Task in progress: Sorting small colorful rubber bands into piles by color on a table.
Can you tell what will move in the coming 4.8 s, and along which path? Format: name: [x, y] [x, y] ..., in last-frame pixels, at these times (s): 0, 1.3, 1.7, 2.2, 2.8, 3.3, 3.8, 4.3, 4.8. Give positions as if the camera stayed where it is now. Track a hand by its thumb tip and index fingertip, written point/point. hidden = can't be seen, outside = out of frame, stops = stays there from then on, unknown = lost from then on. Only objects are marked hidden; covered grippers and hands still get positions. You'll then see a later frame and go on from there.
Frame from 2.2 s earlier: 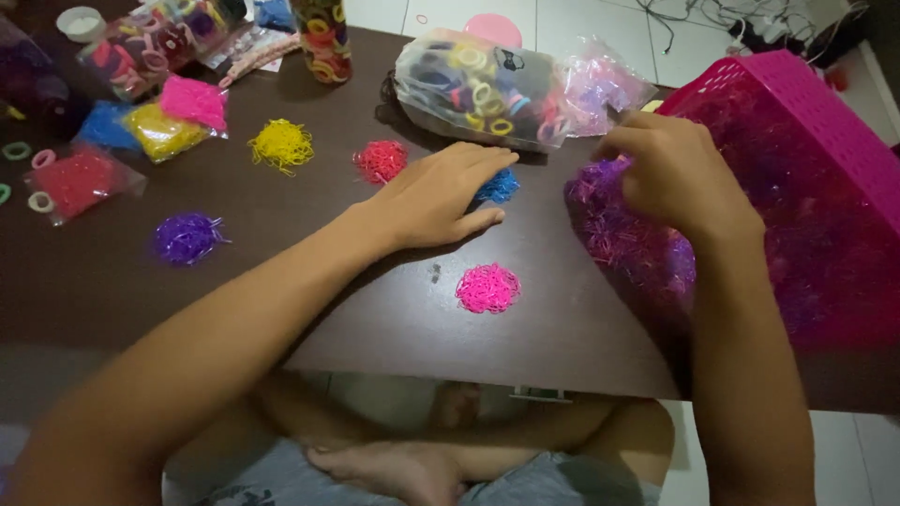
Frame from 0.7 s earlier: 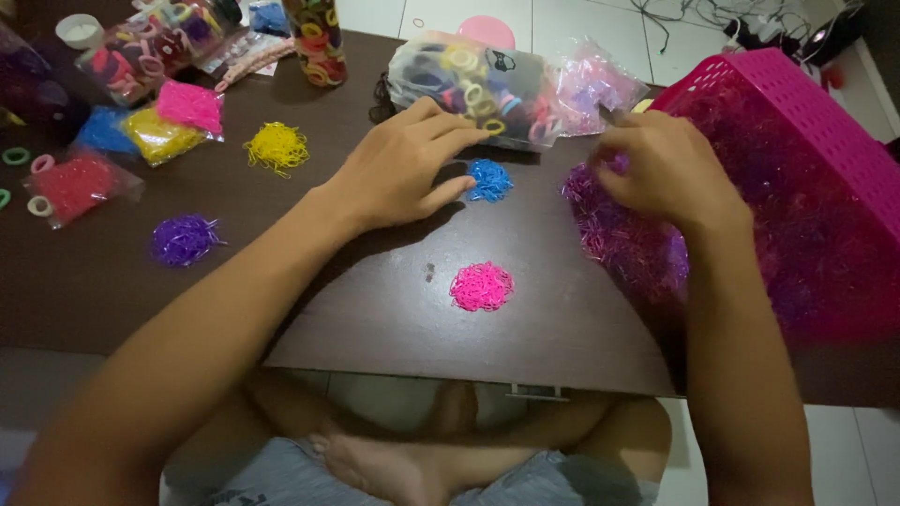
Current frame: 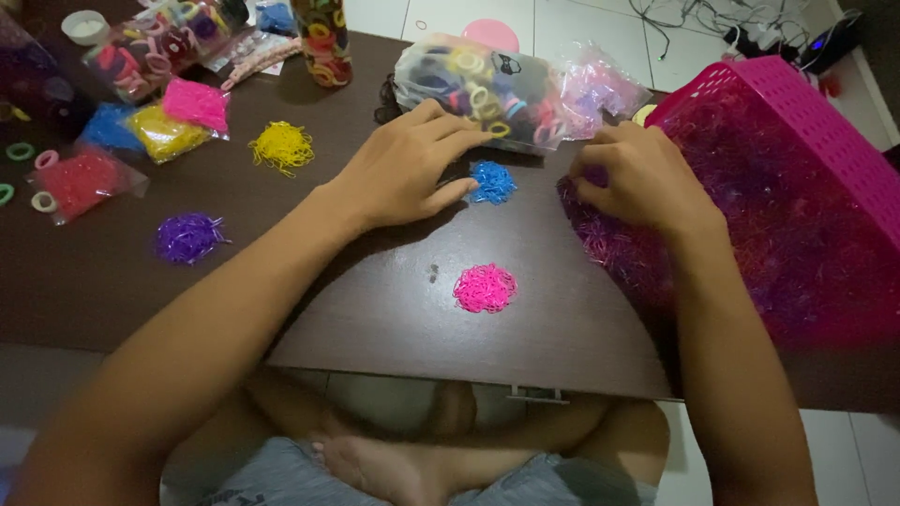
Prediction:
small purple rubber band: hidden [518, 225] [553, 202] [516, 191] [381, 129] [172, 229] hidden hidden hidden
left hand: [472, 181]/[484, 139] [505, 226]/[495, 209] [502, 247]/[492, 242] [514, 209]/[509, 185] [362, 130]/[357, 133] [158, 234]/[155, 230] [150, 231]/[145, 218] [225, 251]/[197, 187] [268, 214]/[209, 139]
right hand: [577, 187]/[588, 174] [532, 236]/[531, 222] [563, 208]/[562, 195] [517, 194]/[528, 167] [529, 175]/[532, 158] [531, 171]/[532, 155] [612, 136]/[602, 130] [612, 203]/[593, 191] [629, 211]/[603, 194]

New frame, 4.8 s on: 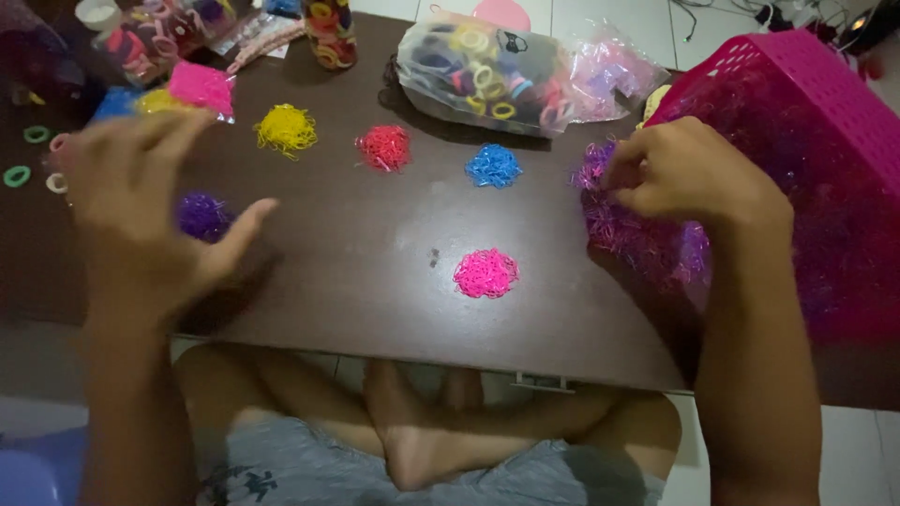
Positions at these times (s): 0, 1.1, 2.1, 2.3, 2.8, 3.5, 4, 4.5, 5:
small yellow rubber band: hidden hidden hidden hidden hidden hidden hidden [610, 185] [548, 163]
left hand: [269, 191]/[208, 112] [530, 215]/[558, 181] [526, 215]/[555, 182] [526, 216]/[555, 180] [523, 214]/[554, 177] [521, 215]/[552, 181] [521, 215]/[552, 182] [519, 216]/[549, 183] [537, 188]/[537, 162]
right hand: [640, 198]/[613, 180] [632, 198]/[613, 191] [633, 211]/[613, 198] [630, 214]/[610, 198] [625, 211]/[610, 200] [612, 213]/[596, 197] [621, 195]/[604, 185] [627, 187]/[613, 170] [556, 168]/[555, 155]

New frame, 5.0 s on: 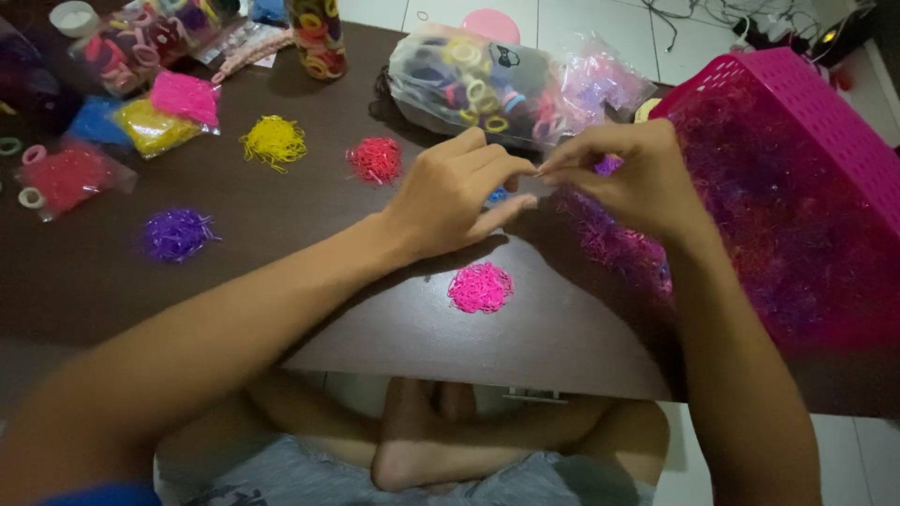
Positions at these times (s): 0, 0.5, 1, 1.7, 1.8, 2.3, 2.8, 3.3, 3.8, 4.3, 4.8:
small yellow rubber band: [539, 173] [395, 102] [277, 119] hidden hidden hidden hidden hidden hidden hidden hidden
small red rubber band: hidden hidden hidden hidden hidden hidden [563, 189] [512, 190] [460, 144] [371, 138] hidden
left hand: [528, 197]/[527, 172] [377, 107]/[365, 94] [263, 112]/[239, 83] [465, 191]/[451, 181] [468, 191]/[452, 182] [469, 182]/[457, 172] [472, 170]/[468, 150] [507, 200]/[498, 187] [450, 144]/[448, 138] [353, 132]/[363, 124] [414, 137]/[394, 128]
right hand: [547, 178]/[545, 165] [562, 151]/[562, 154] [574, 149]/[567, 150] [593, 182]/[583, 169] [584, 194]/[574, 180] [587, 217]/[576, 204] [577, 189]/[573, 185] [526, 196]/[522, 183] [534, 183]/[526, 162] [535, 184]/[529, 164] [580, 157]/[576, 149]

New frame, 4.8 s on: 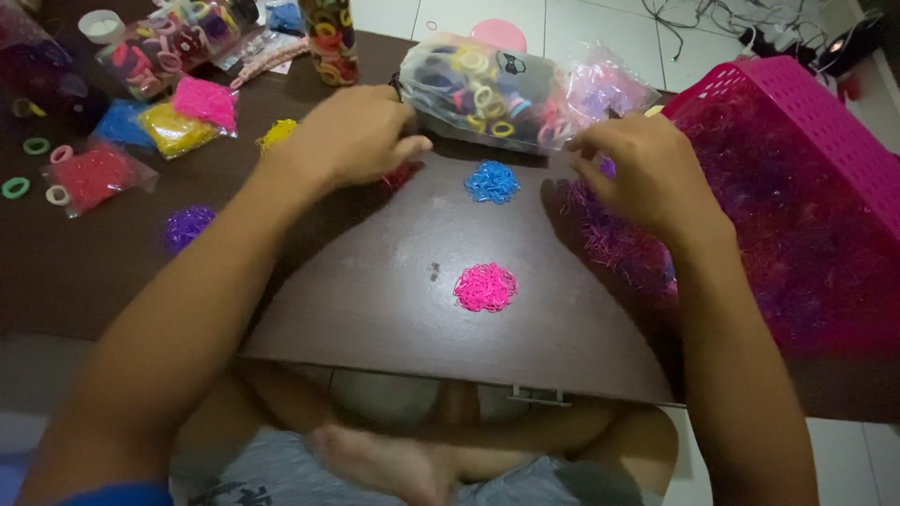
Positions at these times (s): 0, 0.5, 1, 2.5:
left hand: [419, 140]/[399, 132] [371, 203]/[412, 146] [359, 183]/[414, 147] [489, 212]/[490, 151]
right hand: [582, 159]/[578, 152] [580, 163]/[575, 150] [582, 169]/[578, 154] [613, 158]/[615, 157]

